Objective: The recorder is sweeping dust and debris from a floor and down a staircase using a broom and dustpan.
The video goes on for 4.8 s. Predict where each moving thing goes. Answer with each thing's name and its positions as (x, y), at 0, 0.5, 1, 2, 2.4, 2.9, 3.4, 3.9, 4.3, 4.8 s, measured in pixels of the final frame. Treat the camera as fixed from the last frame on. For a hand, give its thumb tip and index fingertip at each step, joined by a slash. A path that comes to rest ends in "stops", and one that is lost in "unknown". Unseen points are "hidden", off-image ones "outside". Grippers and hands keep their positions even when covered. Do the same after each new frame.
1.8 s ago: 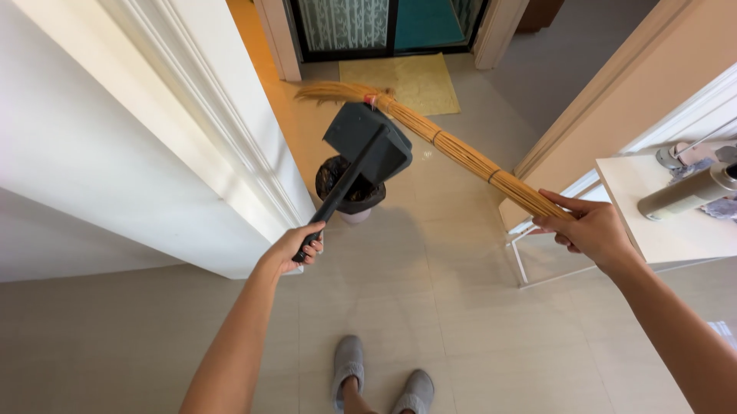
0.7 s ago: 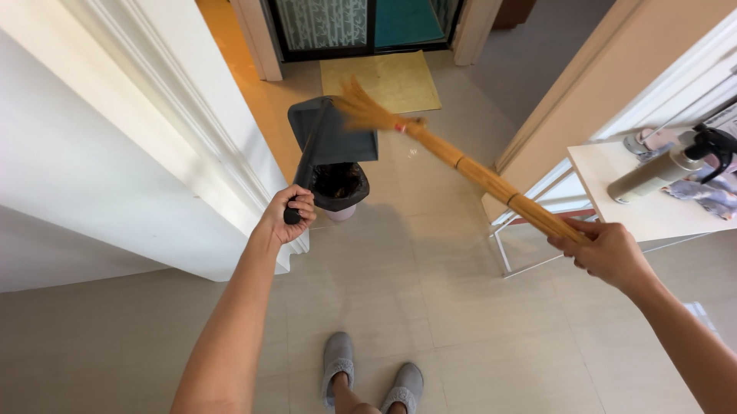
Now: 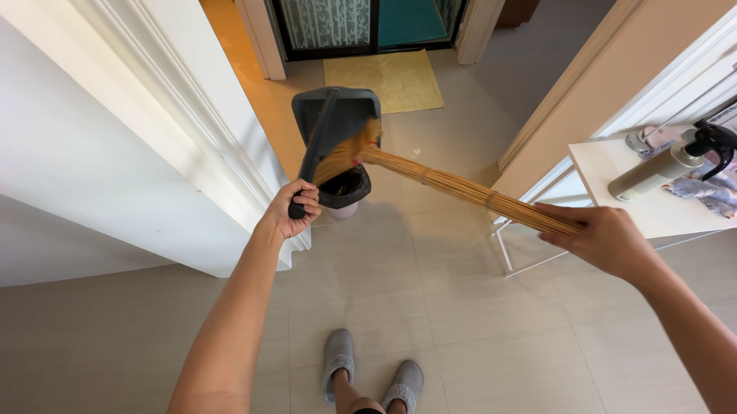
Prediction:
dark gray long-handled dustpan: (330, 129) (340, 120) (342, 123) (425, 202) (357, 314) (265, 329) (278, 360) (318, 310) (330, 292) (298, 332)
left hand: (311, 183)/(300, 190) (319, 179)/(309, 186) (324, 183)/(312, 188) (285, 264)/(282, 265) (236, 347)/(232, 344) (189, 379)/(179, 376) outside (246, 369)/(245, 366) (256, 353)/(252, 352) (222, 383)/(223, 382)
right hand: (541, 237)/(540, 207) (492, 221)/(490, 196) (496, 234)/(497, 217) (542, 303)/(540, 281) (463, 394)/(461, 390) (441, 357)/(446, 356) (398, 282)/(395, 275) (456, 273)/(452, 265) (444, 277)/(445, 270) (471, 308)/(469, 296)

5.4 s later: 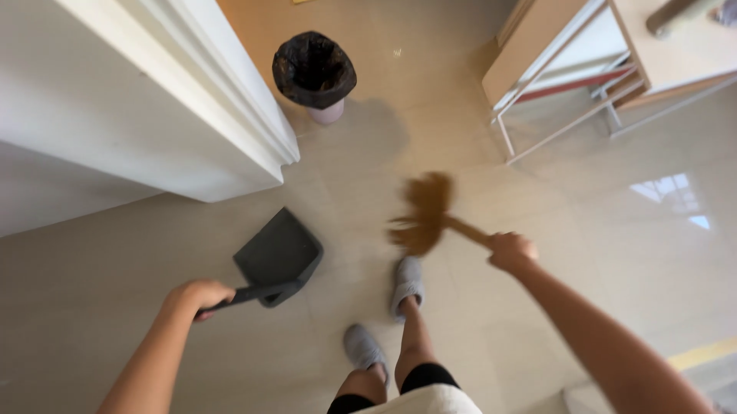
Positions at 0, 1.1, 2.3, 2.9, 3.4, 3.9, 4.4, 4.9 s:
dark gray long-handled dustpan: (276, 261) (311, 292) (523, 247) (559, 250) (677, 209) outside outside outside
left hand: (229, 299)/(216, 311) (255, 309)/(244, 315) (469, 235)/(458, 225) (533, 218)/(524, 206) (638, 193)/(625, 183) (733, 154)/(721, 141) outside outside
right hand: (489, 259)/(491, 243) (552, 321)/(553, 321) (691, 327)/(687, 329) (730, 393)/(718, 380) outside outside (703, 232)/(701, 236) outside

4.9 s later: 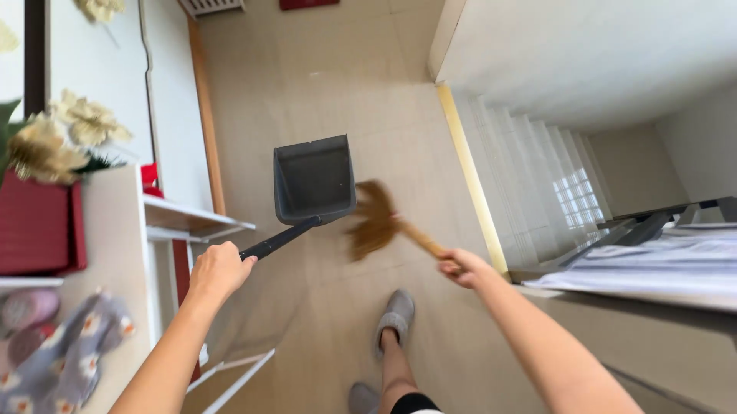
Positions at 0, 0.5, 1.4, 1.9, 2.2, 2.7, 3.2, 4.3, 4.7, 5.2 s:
dark gray long-handled dustpan: (313, 185) (306, 123) (305, 72) (445, 66) (532, 44) (632, 13) (640, 32) (650, 58) (643, 91) (621, 142)
left hand: (253, 259)/(233, 268) (269, 185)/(252, 194) (250, 77)/(238, 67) (402, 28)/(397, 20) (500, 2)/outside outside outside (630, 23)/(628, 13) (647, 54)/(652, 49) (666, 129)/(664, 132)
right hand: (440, 255)/(444, 257) (449, 244)/(453, 245) (471, 150)/(472, 155) (544, 171)/(537, 177) (589, 166)/(567, 172) (512, 135)/(506, 136) (540, 181)/(534, 185) (540, 158)/(535, 160) (587, 192)/(578, 201) (600, 170)/(596, 189)

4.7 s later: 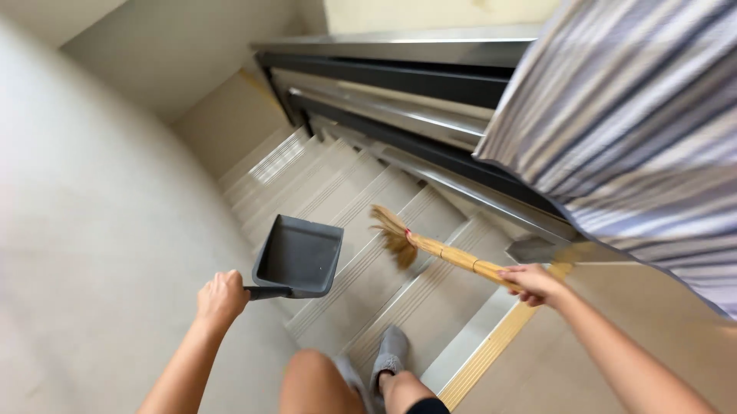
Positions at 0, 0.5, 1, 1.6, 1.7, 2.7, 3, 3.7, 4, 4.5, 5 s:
dark gray long-handled dustpan: (297, 260) (352, 235) (391, 225) (412, 235) (413, 236) (408, 241) (405, 236) (369, 206) (340, 194) (352, 196) (357, 200)
left hand: (244, 287)/(234, 286) (316, 196)/(317, 194) (364, 186)/(368, 182) (402, 183)/(408, 181) (402, 183)/(408, 181) (401, 183)/(407, 182) (389, 184)/(398, 177) (340, 152)/(343, 148) (310, 158)/(311, 154) (320, 178)/(323, 175) (323, 183)/(330, 181)
right hand: (496, 275)/(498, 272) (565, 331)/(574, 311) (503, 396)/(512, 387) outside/(492, 412) outside (463, 399)/(464, 388) (495, 384)/(513, 376) (469, 312)/(482, 297) (445, 270)/(452, 258) (456, 319)/(464, 308) (419, 301)/(429, 295)

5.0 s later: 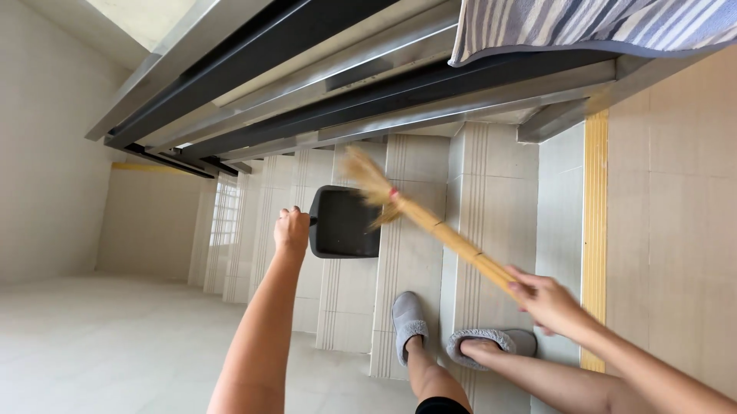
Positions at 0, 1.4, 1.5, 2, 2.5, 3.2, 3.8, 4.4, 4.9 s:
dark gray long-handled dustpan: (343, 222) (337, 236) (337, 237) (318, 238) (235, 272) (204, 301) (204, 298) (233, 268) (266, 216)
left hand: (293, 235)/(298, 226) (280, 247)/(284, 240) (279, 245)/(284, 239) (251, 274)/(247, 266) (222, 355)/(216, 375) (231, 400)/outside (198, 405)/outside (179, 315)/(173, 327) (197, 228)/(197, 225)
right hand: (510, 286)/(509, 267) (515, 279)/(513, 255) (507, 287)/(511, 260) (497, 225)/(486, 214) (384, 263)/(387, 264) (369, 270)/(378, 269) (373, 244)/(386, 245) (402, 178)/(406, 167) (414, 212)/(413, 192)

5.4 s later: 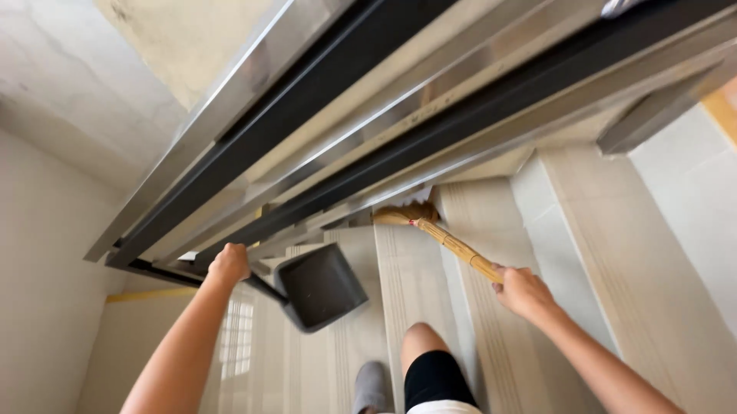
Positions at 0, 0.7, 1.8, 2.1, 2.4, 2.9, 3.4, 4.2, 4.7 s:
dark gray long-handled dustpan: (318, 289) (336, 294) (338, 295) (335, 297) (333, 290) (328, 287) (361, 291) (400, 280) (404, 282)
left hand: (241, 273)/(244, 257) (267, 263)/(269, 256) (284, 253)/(288, 245) (279, 254)/(284, 246) (274, 250)/(281, 242) (273, 234)/(276, 222) (300, 230)/(294, 219) (354, 225)/(350, 214) (372, 231)/(377, 213)
right hand: (497, 286)/(494, 265) (484, 360)/(486, 340) outside/(514, 386) (506, 385)/(504, 360) (467, 359)/(481, 320) (562, 355)/(555, 304) (578, 362)/(573, 318) outside/(658, 370) (626, 400)/(640, 360)

